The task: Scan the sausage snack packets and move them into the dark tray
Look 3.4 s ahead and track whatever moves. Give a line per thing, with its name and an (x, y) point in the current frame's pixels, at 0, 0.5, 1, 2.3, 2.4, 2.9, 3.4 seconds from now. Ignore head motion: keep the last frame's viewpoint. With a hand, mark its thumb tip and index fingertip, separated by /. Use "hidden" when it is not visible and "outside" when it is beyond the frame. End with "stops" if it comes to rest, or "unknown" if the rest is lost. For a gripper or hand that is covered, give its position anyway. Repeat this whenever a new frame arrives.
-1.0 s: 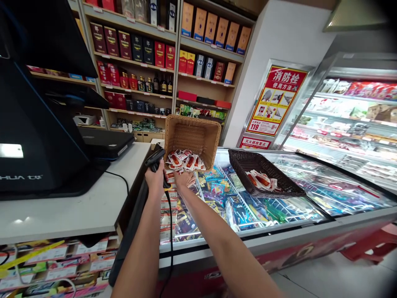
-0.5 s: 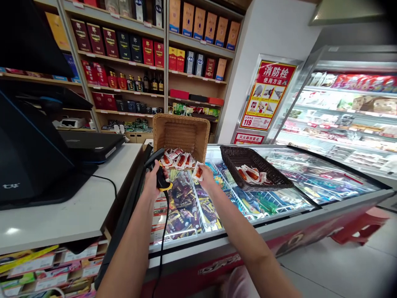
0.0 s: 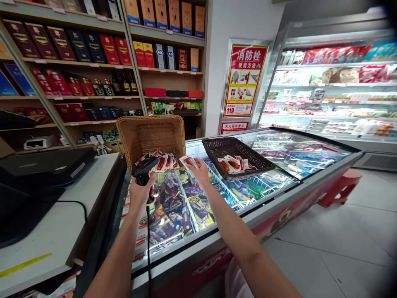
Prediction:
black handheld barcode scanner: (145, 172) (159, 176) (164, 178) (164, 177) (164, 177) (148, 174) (103, 180)
red and white sausage snack packet: (186, 168) (193, 162) (194, 161) (195, 160) (195, 160) (222, 154) hidden
left hand: (158, 174)/(147, 179) (170, 179)/(162, 182) (175, 180)/(167, 183) (177, 182)/(167, 186) (176, 181)/(167, 186) (161, 175)/(152, 180) (113, 175)/(109, 186)

